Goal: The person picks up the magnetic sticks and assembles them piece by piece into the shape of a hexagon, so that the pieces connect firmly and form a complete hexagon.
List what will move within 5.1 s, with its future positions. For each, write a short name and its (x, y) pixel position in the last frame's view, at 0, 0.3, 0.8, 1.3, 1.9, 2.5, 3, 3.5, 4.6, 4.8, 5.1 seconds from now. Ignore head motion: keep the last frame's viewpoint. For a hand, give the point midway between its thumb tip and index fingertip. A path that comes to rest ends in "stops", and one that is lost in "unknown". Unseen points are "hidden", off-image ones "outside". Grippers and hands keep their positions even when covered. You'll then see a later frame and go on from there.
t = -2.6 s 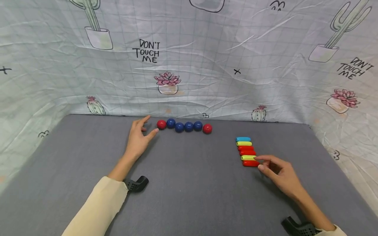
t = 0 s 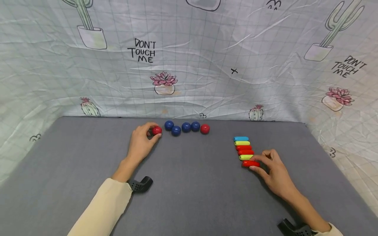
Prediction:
red magnetic ball: (157, 130) (163, 132) (173, 148) (177, 162) (182, 170) (184, 173) (183, 175) (183, 178) (175, 175) stops
red magnetic stick: (250, 164) (245, 163) (227, 156) (206, 159) (202, 168) (200, 173) (199, 174) (198, 174) (189, 168) stops
left hand: (158, 131) (165, 132) (175, 149) (179, 162) (184, 171) (185, 174) (186, 176) (188, 178) (186, 172) stops
right hand: (251, 166) (244, 165) (225, 159) (203, 162) (198, 169) (197, 173) (196, 174) (196, 174) (210, 129) (209, 126) (205, 128)

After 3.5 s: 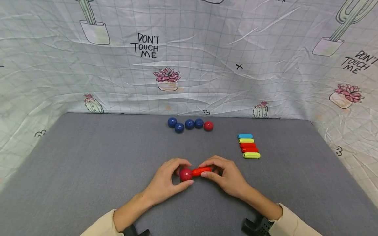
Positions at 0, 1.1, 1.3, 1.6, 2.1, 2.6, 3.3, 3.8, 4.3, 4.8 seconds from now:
red magnetic ball: (186, 175) (178, 172) (177, 173) (177, 172) (177, 173) (177, 173) (177, 173) (173, 169) stops
red magnetic stick: (201, 172) (192, 165) (192, 165) (192, 165) (192, 165) (192, 166) (192, 166) (186, 160) (184, 157) (183, 158)
red magnetic ball: (209, 126) (209, 126) (209, 126) (209, 126) (209, 126) (207, 128) (206, 134) (203, 135) (200, 142) (196, 147)
left hand: (191, 175) (189, 169) (189, 169) (188, 169) (188, 170) (188, 170) (189, 170) (184, 164) (180, 161) (181, 162)
right hand: (200, 171) (213, 126) (213, 123) (209, 126) (206, 129) (205, 131) (203, 134) (201, 135) (198, 143) (193, 149)

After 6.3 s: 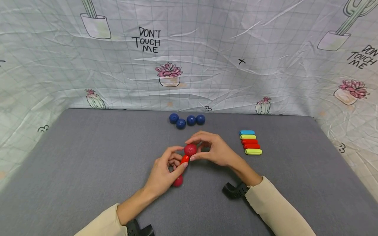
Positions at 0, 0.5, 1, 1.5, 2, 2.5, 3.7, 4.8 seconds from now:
red magnetic ball: (177, 181) (183, 187) (184, 187) (184, 186) (178, 187) stops
red magnetic stick: (184, 163) (183, 170) (183, 170) stops
red magnetic ball: (190, 150) (182, 153) (181, 153) (181, 153) (183, 153) stops
light blue magnetic stick: (247, 132) (247, 132) (247, 132) (247, 132) (247, 132) (247, 131) (238, 124) (207, 143)
right hand: (188, 152) (186, 153) (221, 133) (246, 128) (249, 130) (249, 129) (239, 123) (208, 142)

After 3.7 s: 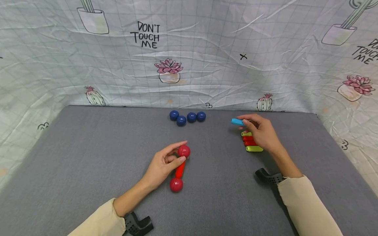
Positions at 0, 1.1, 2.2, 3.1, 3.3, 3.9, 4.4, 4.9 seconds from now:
red magnetic ball: (177, 185) (176, 185) (176, 191) (173, 192) (173, 192) (174, 193) (173, 191) (172, 189)
red magnetic stick: (180, 168) (180, 169) (178, 175) (175, 175) (175, 175) (174, 176) (172, 175) (169, 172)
red magnetic ball: (184, 151) (184, 152) (181, 156) (175, 156) (175, 156) (174, 157) (169, 156) (164, 154)
light blue magnetic stick: (239, 122) (207, 141) (194, 150) (189, 147) (189, 147) (189, 148) (181, 146) (176, 144)
left hand: (184, 152) (184, 152) (185, 155) (184, 152) (184, 152) (184, 152) (180, 150) (175, 146)
right hand: (240, 120) (208, 140) (196, 147) (201, 113) (199, 115) (199, 119) (200, 121) (198, 119)

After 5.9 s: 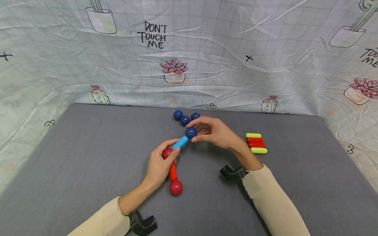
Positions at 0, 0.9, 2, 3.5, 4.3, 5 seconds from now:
red magnetic ball: (176, 188) (193, 195) (199, 189) (204, 182) stops
red magnetic stick: (173, 172) (182, 182) (186, 178) (190, 175) stops
red magnetic ball: (168, 154) (172, 169) (173, 169) (175, 168) stops
light blue magnetic stick: (180, 144) (177, 152) (174, 152) stops
dark blue magnetic ball: (191, 133) (181, 137) (175, 137) (171, 138) stops
yellow magnetic stick: (253, 136) (253, 136) (253, 136) (252, 135) (249, 130) (223, 125)
left hand: (179, 146) (176, 141) (172, 138) stops
right hand: (189, 134) (181, 137) (239, 128) (252, 132) (250, 129) (225, 123)

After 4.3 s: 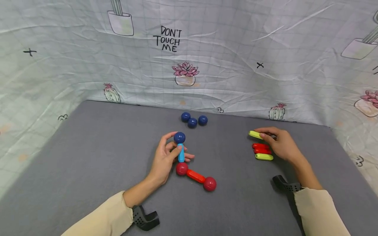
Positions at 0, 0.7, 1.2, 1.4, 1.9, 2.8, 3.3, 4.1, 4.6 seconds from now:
red magnetic ball: (182, 169) (182, 170) (183, 171) (183, 171) (183, 172) (184, 176) stops
light blue magnetic stick: (181, 153) (181, 154) (182, 154) (182, 155) (182, 156) (179, 162) stops
dark blue magnetic ball: (179, 138) (179, 139) (179, 140) (180, 140) (180, 140) (173, 147) (173, 148) (168, 149) (169, 149)
yellow magnetic stick: (256, 135) (232, 129) (207, 131) (199, 136) (194, 140) (187, 141) (187, 140) (182, 140) (182, 139)
right hand: (257, 134) (233, 127) (207, 130) (200, 134) (193, 139) (191, 137) (194, 135) (202, 119) (200, 124)

